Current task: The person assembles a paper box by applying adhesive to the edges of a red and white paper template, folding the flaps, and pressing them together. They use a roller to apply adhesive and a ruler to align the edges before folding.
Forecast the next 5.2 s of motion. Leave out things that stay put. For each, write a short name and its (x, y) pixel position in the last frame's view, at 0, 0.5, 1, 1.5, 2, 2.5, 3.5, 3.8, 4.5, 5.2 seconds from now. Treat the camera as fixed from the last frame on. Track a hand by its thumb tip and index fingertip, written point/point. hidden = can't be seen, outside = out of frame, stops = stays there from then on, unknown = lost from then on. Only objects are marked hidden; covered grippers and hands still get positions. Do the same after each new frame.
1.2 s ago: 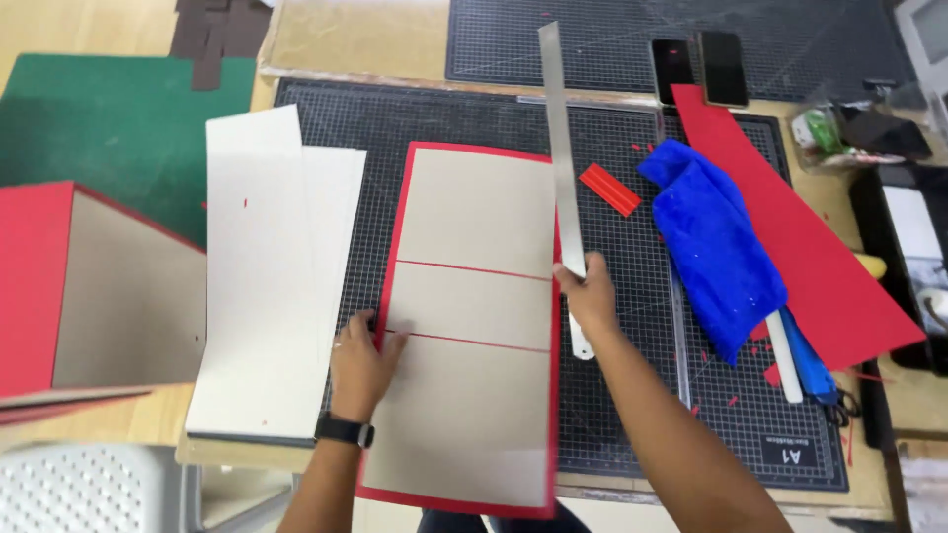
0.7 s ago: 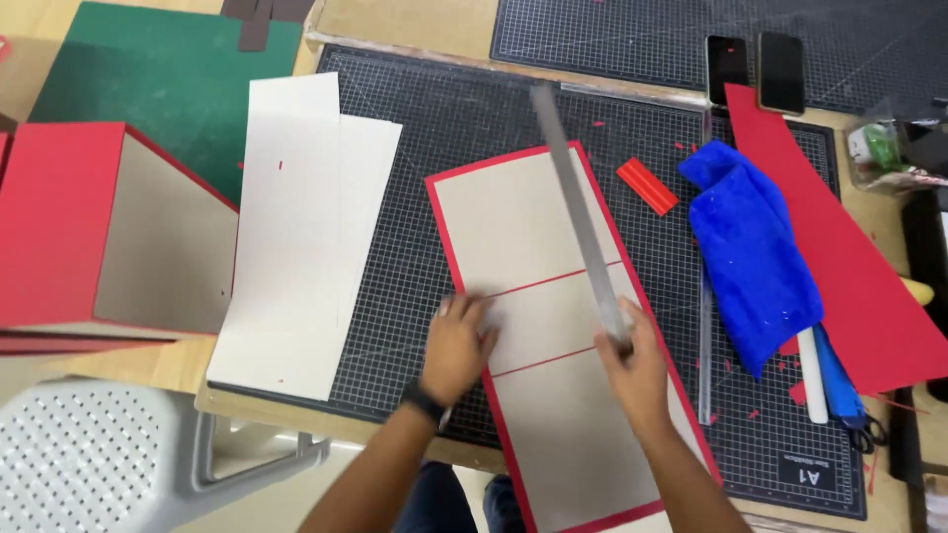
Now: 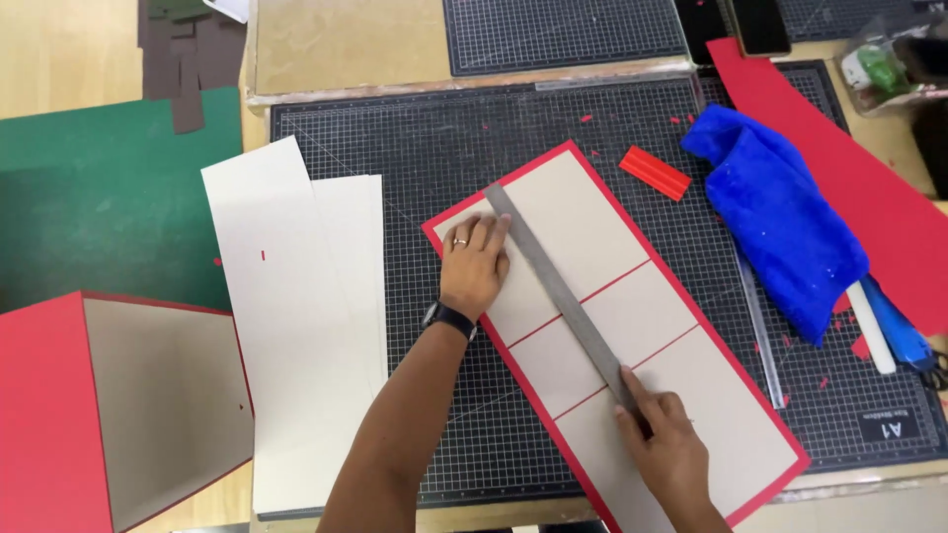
long steel ruler: (588, 335) (587, 333) (586, 324) (586, 326) (588, 329) (589, 329) (592, 328) (591, 330) (587, 329) (682, 311)
left hand: (502, 253)/(506, 219) (503, 254)/(505, 218) (503, 252)/(505, 217) (501, 252)/(504, 218) (499, 252)/(505, 219) (499, 250)/(506, 218) (500, 250)/(507, 218) (501, 250)/(507, 218) (509, 275)/(513, 238) (563, 407)/(547, 381)
right hand: (620, 416)/(629, 371) (625, 409)/(633, 368) (628, 409)/(632, 370) (634, 410)/(642, 378) (632, 407)/(635, 384) (632, 407)/(637, 383) (631, 410)/(649, 389) (633, 411)/(650, 392) (633, 414)/(650, 394) (716, 372)/(725, 371)

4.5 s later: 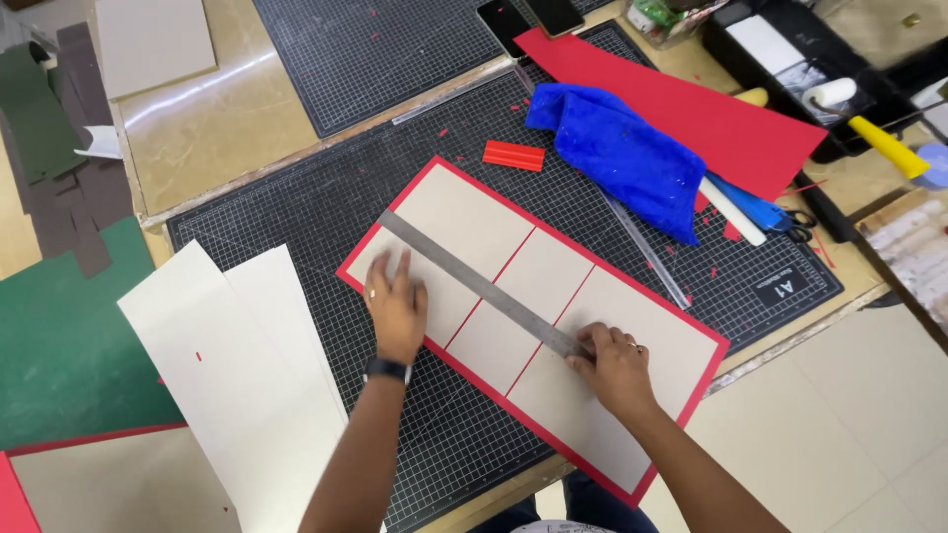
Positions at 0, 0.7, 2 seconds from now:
long steel ruler: (510, 305) (583, 258) (720, 342)
left hand: (419, 285)/(410, 252) (490, 377)/(474, 361) (742, 365)/(733, 352)
right hand: (574, 362)/(582, 339) (630, 298)/(639, 294) (806, 485)/(799, 446)

